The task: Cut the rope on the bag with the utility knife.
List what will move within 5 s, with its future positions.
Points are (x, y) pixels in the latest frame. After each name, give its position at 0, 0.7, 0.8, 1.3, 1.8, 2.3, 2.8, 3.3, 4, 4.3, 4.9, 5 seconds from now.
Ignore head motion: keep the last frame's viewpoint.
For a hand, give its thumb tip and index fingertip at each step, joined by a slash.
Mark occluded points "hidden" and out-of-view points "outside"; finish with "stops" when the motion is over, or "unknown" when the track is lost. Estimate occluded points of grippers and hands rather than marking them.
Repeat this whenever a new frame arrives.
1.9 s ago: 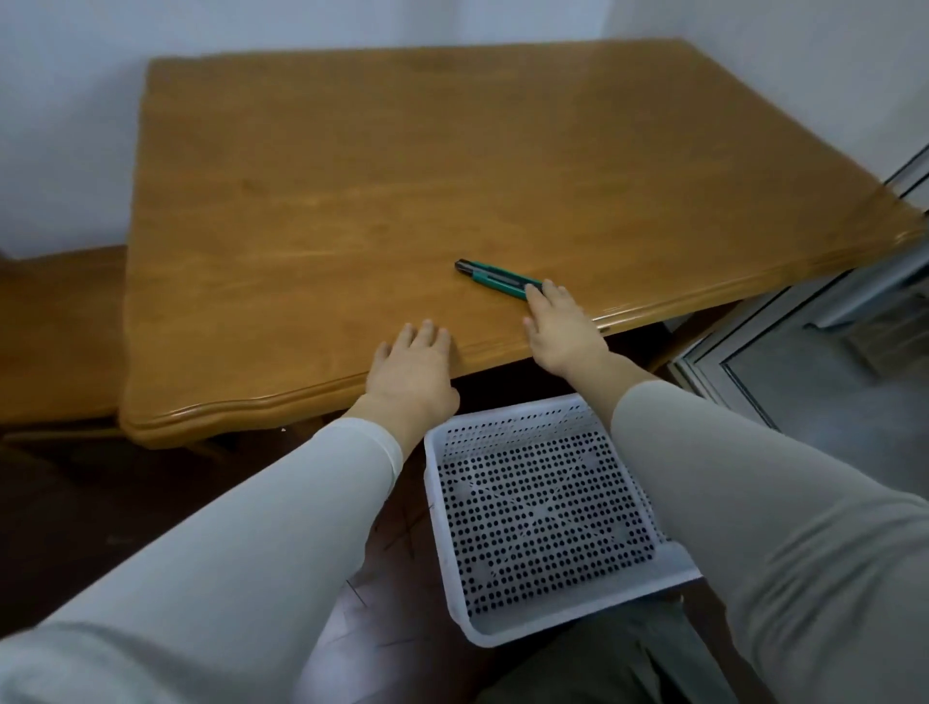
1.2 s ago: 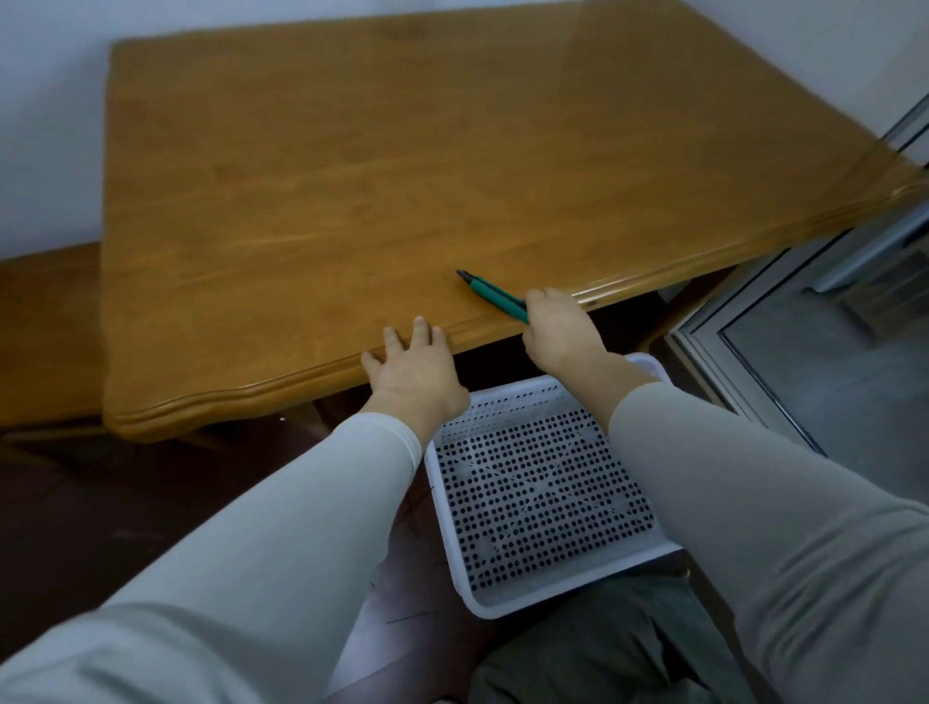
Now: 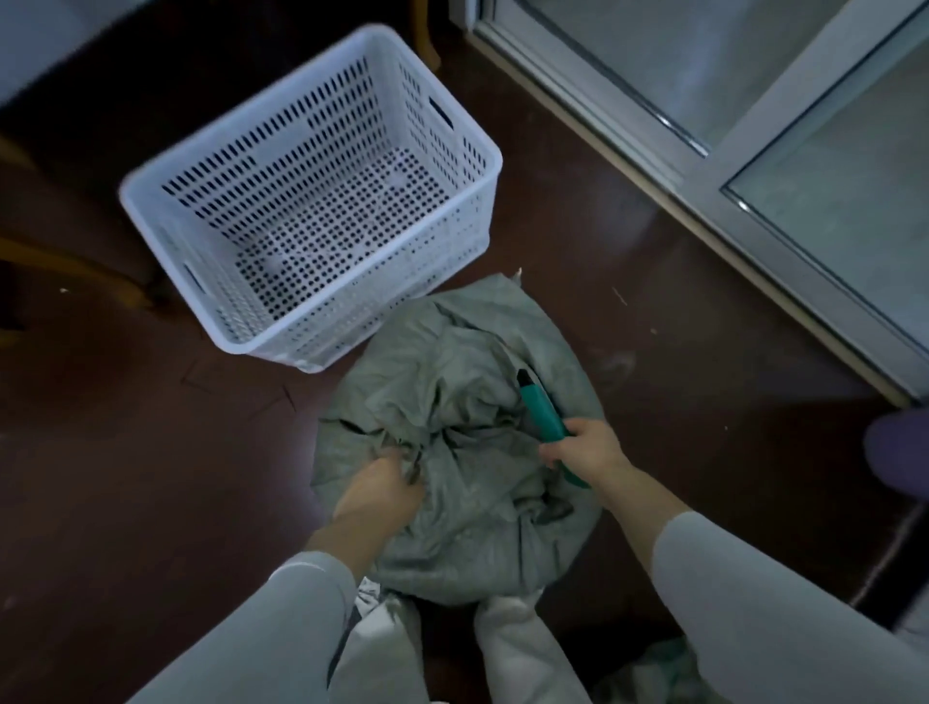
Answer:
green and black utility knife: (549, 421) (525, 393) (531, 385) (492, 442) (509, 418) (459, 366) (496, 422) (479, 445) (473, 460) (486, 426) (496, 408) (494, 407)
gray-green woven sack: (457, 435) (457, 435) (463, 441) (459, 436) (455, 440) (447, 435) (450, 433) (436, 431) (436, 449) (434, 451) (426, 437) (433, 437)
left hand: (420, 480)/(406, 461) (449, 412)/(437, 353) (447, 433)/(460, 402) (455, 509)/(415, 451) (406, 453)/(401, 442) (413, 421)/(415, 401) (385, 432)/(391, 370) (417, 482)/(406, 422) (450, 511)/(429, 502) (462, 492)/(451, 482) (477, 444)/(462, 397) (469, 450)/(431, 414)
right hand: (538, 451)/(546, 439) (507, 409)/(519, 407) (512, 403)/(523, 403) (474, 457)/(491, 461) (490, 435)/(491, 431) (434, 355)/(426, 349) (475, 434)/(476, 419) (459, 459)/(461, 447) (461, 450)/(464, 443) (449, 446)/(472, 428) (472, 421)/(482, 418) (465, 423)/(477, 416)

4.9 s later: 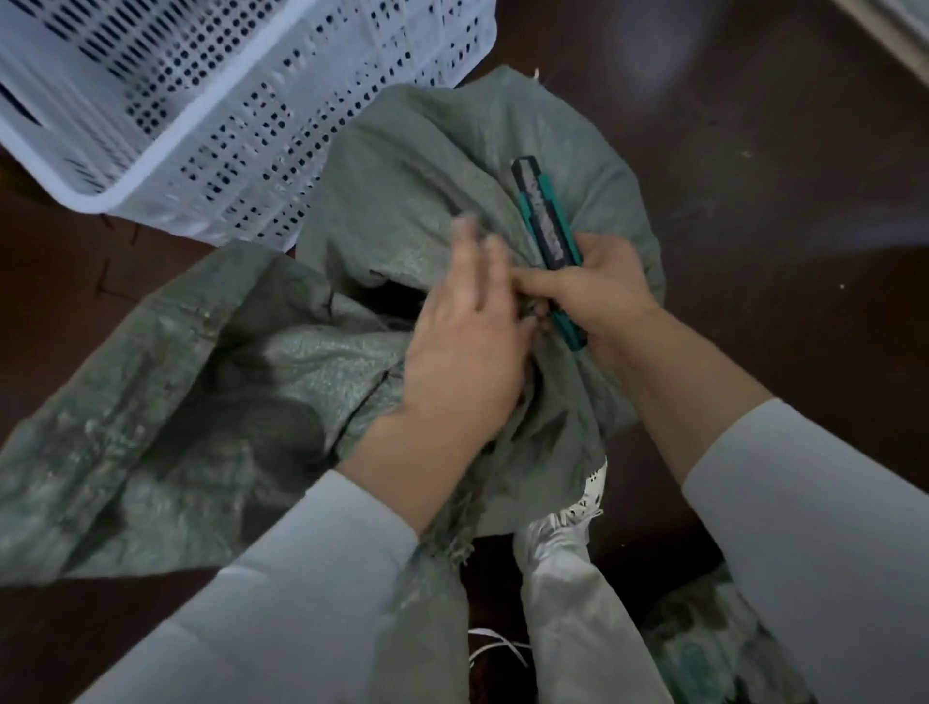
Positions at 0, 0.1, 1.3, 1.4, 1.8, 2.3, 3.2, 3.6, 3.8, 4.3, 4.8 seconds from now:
green and black utility knife: (550, 247) (545, 248) (583, 294) (577, 292) (578, 295) (575, 320) (549, 283) (550, 285) (541, 278) (554, 302) (576, 326)
gray-green woven sack: (428, 319) (439, 319) (470, 331) (470, 329) (476, 337) (474, 337) (474, 327) (474, 327) (472, 327) (473, 328) (474, 335)
thin black tie (rope): hidden hidden (506, 340) (506, 343) (508, 355) (503, 361) (503, 349) (506, 349) (502, 348) (509, 356) (505, 360)
left hand: (521, 315)/(486, 231) (505, 330)/(431, 277) (488, 317)/(504, 345) (513, 310)/(511, 341) (507, 341)/(509, 363) (498, 340)/(505, 368) (507, 335)/(508, 365) (507, 335)/(509, 359) (504, 337)/(505, 364) (508, 339)/(512, 364) (503, 344)/(510, 372)
right hand: (508, 276)/(525, 268) (494, 280)/(515, 268) (516, 307)/(551, 303) (513, 305)/(548, 303) (535, 301)/(547, 305) (561, 360)/(546, 311) (557, 290)/(534, 285) (565, 272)/(537, 283) (540, 300)/(520, 281) (557, 292)/(540, 311) (568, 327)/(548, 331)

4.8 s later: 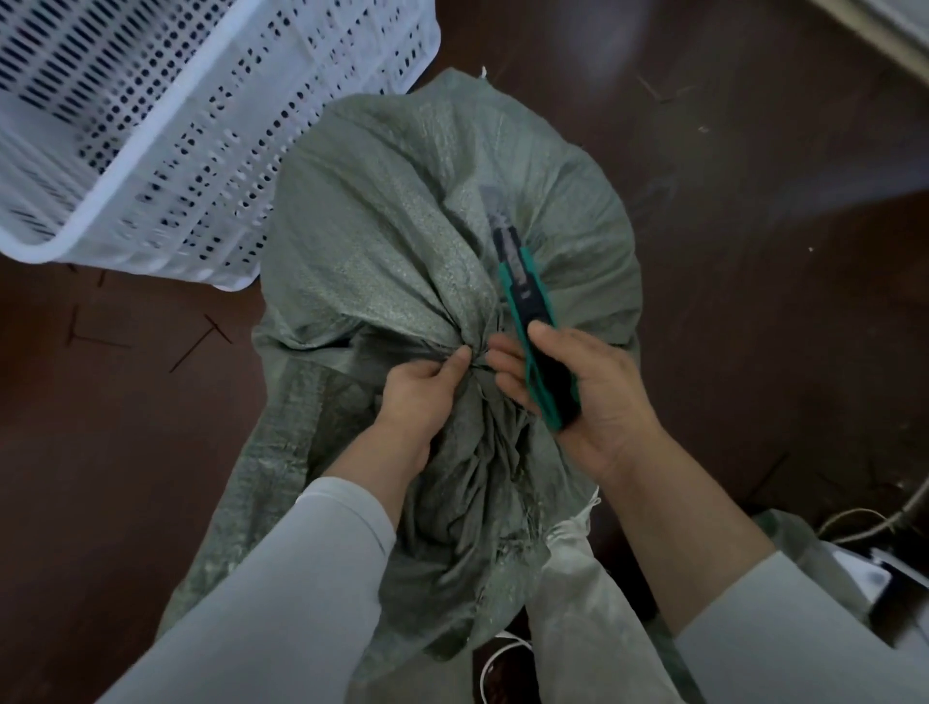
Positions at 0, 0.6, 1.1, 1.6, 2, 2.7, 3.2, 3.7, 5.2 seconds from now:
green and black utility knife: (534, 322) (577, 392) (549, 337) (542, 459) (542, 433) (536, 424) (536, 434) (531, 435) (531, 421)
gray-green woven sack: (440, 341) (438, 350) (449, 369) (474, 354) (478, 348) (479, 343) (478, 339) (474, 343) (478, 346)
thin black tie (rope): (476, 363) (474, 374) (487, 386) (501, 371) (509, 364) (509, 352) (505, 351) (501, 355) (505, 359)
left hand: (470, 347)/(480, 375) (460, 356)/(475, 385) (476, 367)/(474, 396) (484, 361)/(490, 393) (490, 353)/(494, 391) (489, 341)/(487, 383) (484, 335)/(482, 376) (479, 339)/(476, 376) (481, 343)/(480, 389)
right hand: (526, 324)/(507, 330) (511, 392)/(541, 394) (505, 330)/(522, 343) (536, 483)/(556, 414) (535, 464)/(563, 399) (530, 454)/(559, 392) (523, 467)/(556, 405) (520, 466)/(548, 402) (524, 448)/(549, 388)

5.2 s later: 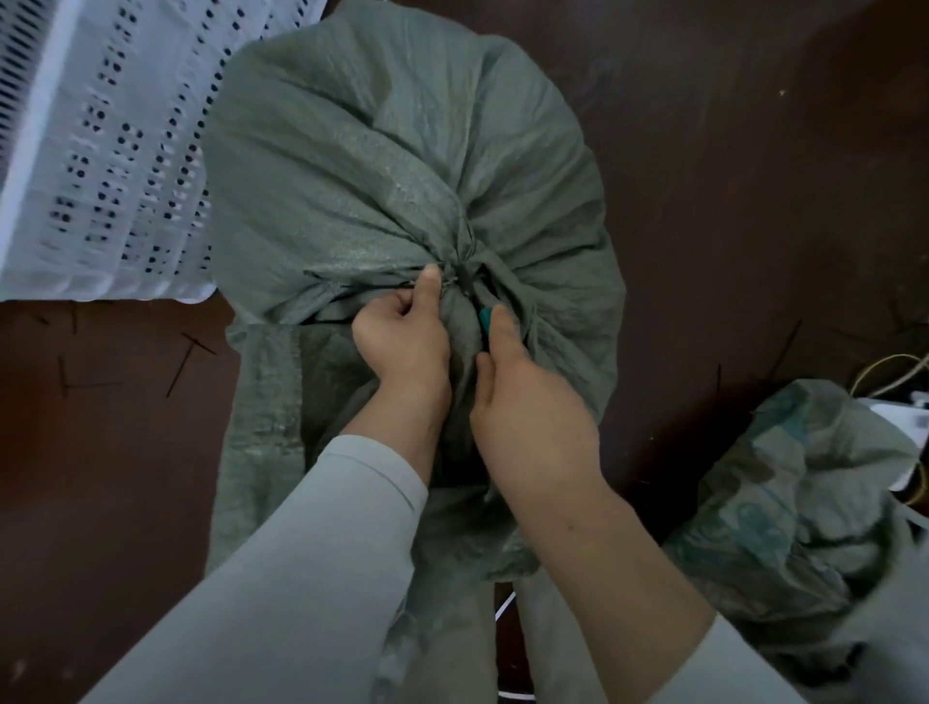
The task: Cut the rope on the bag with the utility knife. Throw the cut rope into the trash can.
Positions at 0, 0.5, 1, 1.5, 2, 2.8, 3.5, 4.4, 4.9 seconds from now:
green and black utility knife: (486, 322) (492, 318) (555, 276) (557, 240) hidden outside outside outside (835, 105)
gray-green woven sack: (414, 261) (415, 260) (369, 210) stops
thin black tie (rope): (450, 271) (453, 270) (427, 285) (291, 268) (380, 116) outside outside outside hidden
left hand: (424, 263)/(435, 311) (431, 259)/(441, 296) (406, 276)/(419, 312) (228, 226)/(303, 286) outside outside outside outside/(869, 41) (783, 85)/(758, 117)
right hand: (483, 350)/(499, 285) (488, 344)/(505, 278) (470, 307)/(521, 291) (496, 296)/(537, 271) outside outside outside (907, 31)/(905, 42) (805, 126)/(848, 121)

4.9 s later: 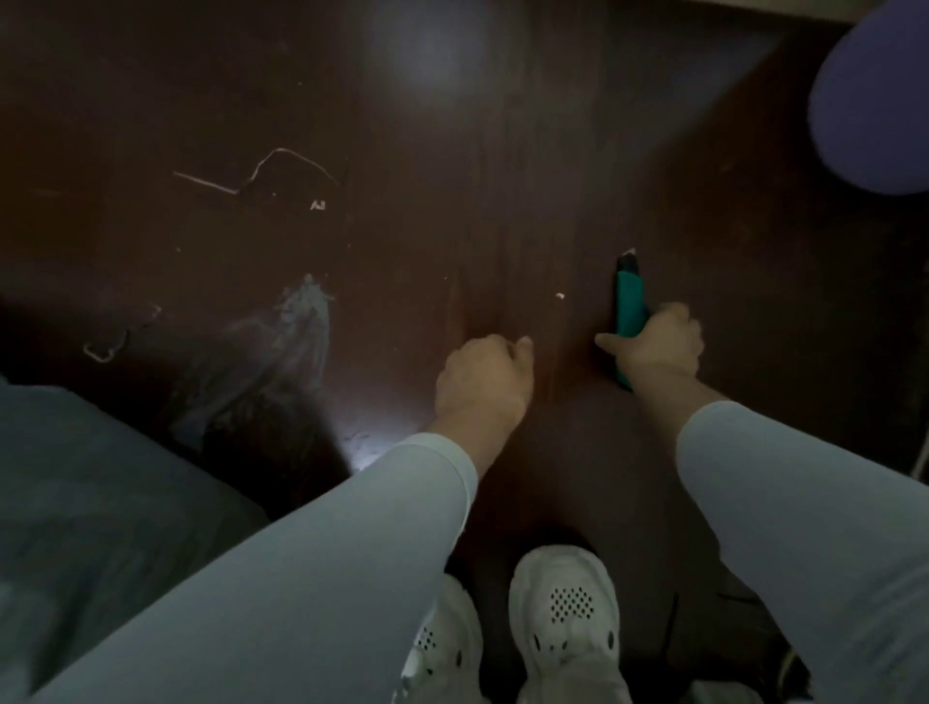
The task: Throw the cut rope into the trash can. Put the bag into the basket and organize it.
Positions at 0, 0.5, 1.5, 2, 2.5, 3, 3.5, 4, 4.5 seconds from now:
gray-green woven sack: (94, 515) (94, 515) (185, 586) (194, 632) (242, 608) (194, 575) (165, 481) (143, 571) (198, 631)
left hand: (525, 332)/(516, 361) (159, 528)/(124, 425) unknown
right hand: (604, 335)/(664, 314) (382, 409)/(396, 348) outside unknown

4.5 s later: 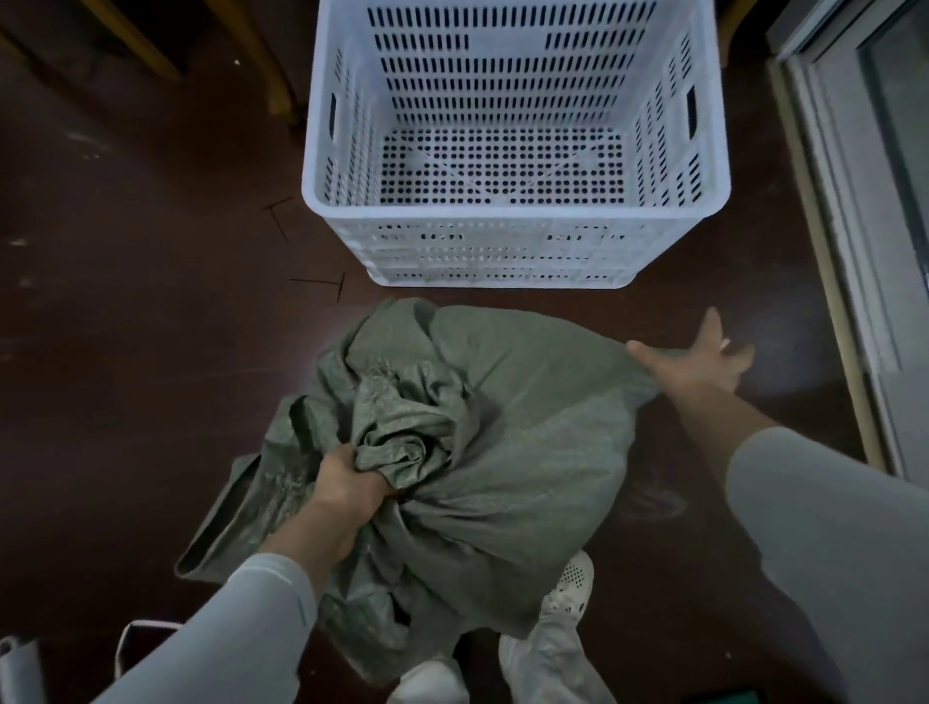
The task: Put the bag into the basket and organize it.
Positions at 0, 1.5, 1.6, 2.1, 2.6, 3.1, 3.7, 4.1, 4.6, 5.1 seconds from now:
gray-green woven sack: (457, 464) (700, 515) (905, 490) hidden outside outside outside outside (612, 40) outside
left hand: (414, 471)/(389, 451) (456, 316)/(422, 294) (669, 121)/(555, 142) unknown

